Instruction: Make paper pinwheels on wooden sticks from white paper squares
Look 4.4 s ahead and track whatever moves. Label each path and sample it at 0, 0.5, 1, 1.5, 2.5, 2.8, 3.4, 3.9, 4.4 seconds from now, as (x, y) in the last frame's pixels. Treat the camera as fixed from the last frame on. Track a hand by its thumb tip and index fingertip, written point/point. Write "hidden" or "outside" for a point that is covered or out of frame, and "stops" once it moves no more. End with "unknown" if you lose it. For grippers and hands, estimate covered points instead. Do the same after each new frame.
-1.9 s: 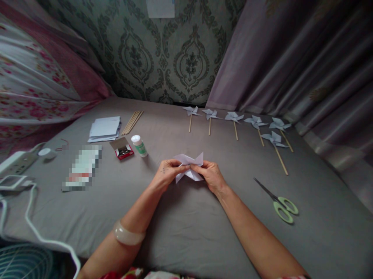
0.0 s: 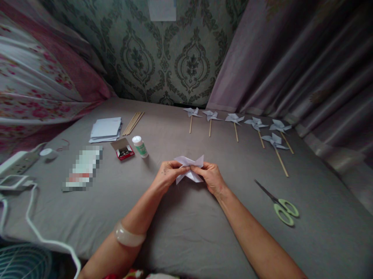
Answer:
white paper pinwheel head: (190, 167) (190, 167) (189, 164) (190, 163) (197, 166) (190, 175) (188, 186) stops
left hand: (192, 169)/(189, 170) (192, 169)/(189, 170) (191, 165)/(190, 166) (194, 168)/(191, 162) (154, 154)/(154, 149) (171, 174)/(171, 153) (187, 193)/(189, 181) stops
right hand: (190, 168)/(190, 166) (190, 168)/(190, 166) (193, 164)/(190, 162) (193, 162)/(192, 161) (209, 168)/(204, 166) (208, 177)/(199, 175) (203, 184)/(194, 184) (201, 183)/(194, 184) (201, 181)/(194, 182)

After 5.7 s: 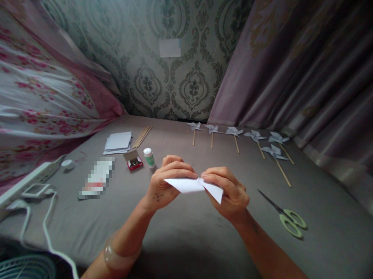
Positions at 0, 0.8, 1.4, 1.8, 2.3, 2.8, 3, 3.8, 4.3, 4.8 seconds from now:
white paper pinwheel head: (197, 185) (196, 173) (194, 174) (193, 174) (192, 172) (195, 172) (205, 168) (225, 146) (220, 151) (221, 152)
thin wooden stick: hidden hidden hidden hidden hidden (156, 109) (174, 142) (204, 165) (204, 167) (206, 168)
left hand: (194, 184)/(197, 179) (99, 118)/(104, 123) (143, 138)/(145, 138) (144, 136)/(145, 136) (145, 137)/(145, 134) (157, 117)/(157, 117) (178, 148)/(174, 149) (197, 184)/(202, 186) (196, 183)/(202, 189) (196, 184)/(204, 190)
right hand: (207, 184)/(202, 180) (198, 173)/(200, 172) (195, 172)/(197, 170) (195, 171)/(195, 169) (195, 171)/(194, 169) (198, 171)/(197, 169) (207, 168)/(207, 167) (219, 140)/(219, 146) (214, 148)/(214, 152) (217, 146)/(216, 154)

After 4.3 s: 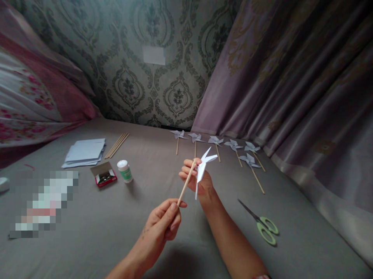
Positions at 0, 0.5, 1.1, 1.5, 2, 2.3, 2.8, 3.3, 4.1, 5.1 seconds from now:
white paper pinwheel head: (203, 166) (205, 167) (203, 167) (202, 167) (203, 167) (203, 167) (203, 167) (203, 166) (182, 160) (181, 167)
thin wooden stick: (186, 182) (189, 183) (190, 184) (190, 184) (190, 184) (189, 184) (190, 184) (189, 184) (175, 184) (175, 190)
left hand: (178, 202)/(185, 208) (178, 203)/(187, 208) (179, 204)/(186, 208) (179, 205)/(186, 207) (179, 205)/(185, 208) (178, 204)/(185, 207) (179, 205)/(185, 207) (179, 205)/(185, 207) (173, 195)/(176, 197) (177, 195)/(176, 197)
right hand: (197, 163)/(197, 166) (200, 161)/(200, 168) (200, 160)/(199, 168) (200, 161)/(199, 168) (199, 161)/(199, 169) (199, 162)/(198, 171) (200, 161)/(199, 170) (198, 162)/(197, 167) (182, 160)/(181, 162) (180, 165)/(179, 169)

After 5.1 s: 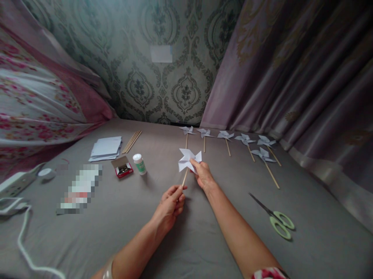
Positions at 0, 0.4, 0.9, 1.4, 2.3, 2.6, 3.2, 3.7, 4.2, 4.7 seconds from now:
white paper pinwheel head: (190, 160) (195, 157) (208, 163) (193, 158) (190, 182) stops
thin wooden stick: (184, 181) (185, 178) (192, 178) (182, 184) (181, 216) stops
left hand: (187, 185)/(185, 187) (183, 186)/(186, 190) (182, 199)/(187, 190) (184, 190)/(186, 194) (186, 206)/(180, 215) (180, 180)/(178, 185) (181, 184)/(184, 178) stops
right hand: (189, 158)/(188, 162) (195, 156)/(195, 157) (208, 161)/(203, 162) (191, 157)/(191, 158) (204, 173)/(204, 177) (205, 173)/(200, 170) (198, 179)/(193, 175) (197, 181)/(192, 176) (187, 190)/(190, 177) (187, 190)/(189, 179)

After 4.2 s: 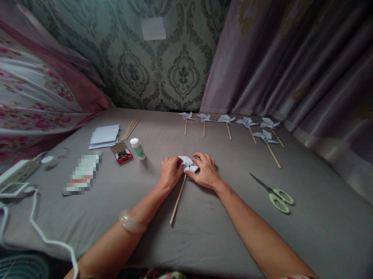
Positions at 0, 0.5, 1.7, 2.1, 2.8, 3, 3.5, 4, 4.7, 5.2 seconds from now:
right hand: (186, 172)/(189, 161) (186, 173)/(188, 162) (203, 170)/(198, 173) (198, 168)/(195, 170) (195, 172)/(195, 168) (192, 172)/(194, 168) (193, 172)/(193, 168) (191, 172)/(193, 167) (191, 171)/(194, 165) (195, 168)/(198, 173)

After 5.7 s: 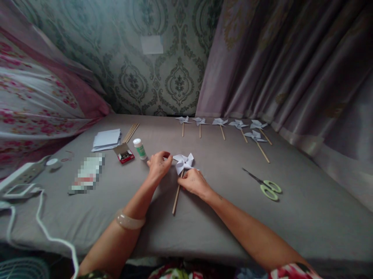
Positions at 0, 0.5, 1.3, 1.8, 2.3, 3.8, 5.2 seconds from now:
white paper pinwheel head: (184, 163) (195, 128) (184, 123) (186, 123) (191, 125) (194, 125) (207, 126)
thin wooden stick: (178, 191) (189, 156) (182, 147) (183, 147) (185, 150) (187, 150) (215, 146)
left hand: (171, 156)/(171, 156) (188, 157)/(188, 154) (184, 159)/(184, 159) (185, 160)/(185, 161) (186, 162)/(186, 163) (188, 163)/(188, 163) (193, 165)/(189, 163)
right hand: (181, 180)/(181, 187) (190, 150)/(191, 154) (198, 137)/(197, 141) (196, 151)/(187, 150) (208, 146)/(199, 149) (209, 156)/(196, 152) (221, 160)/(220, 161)

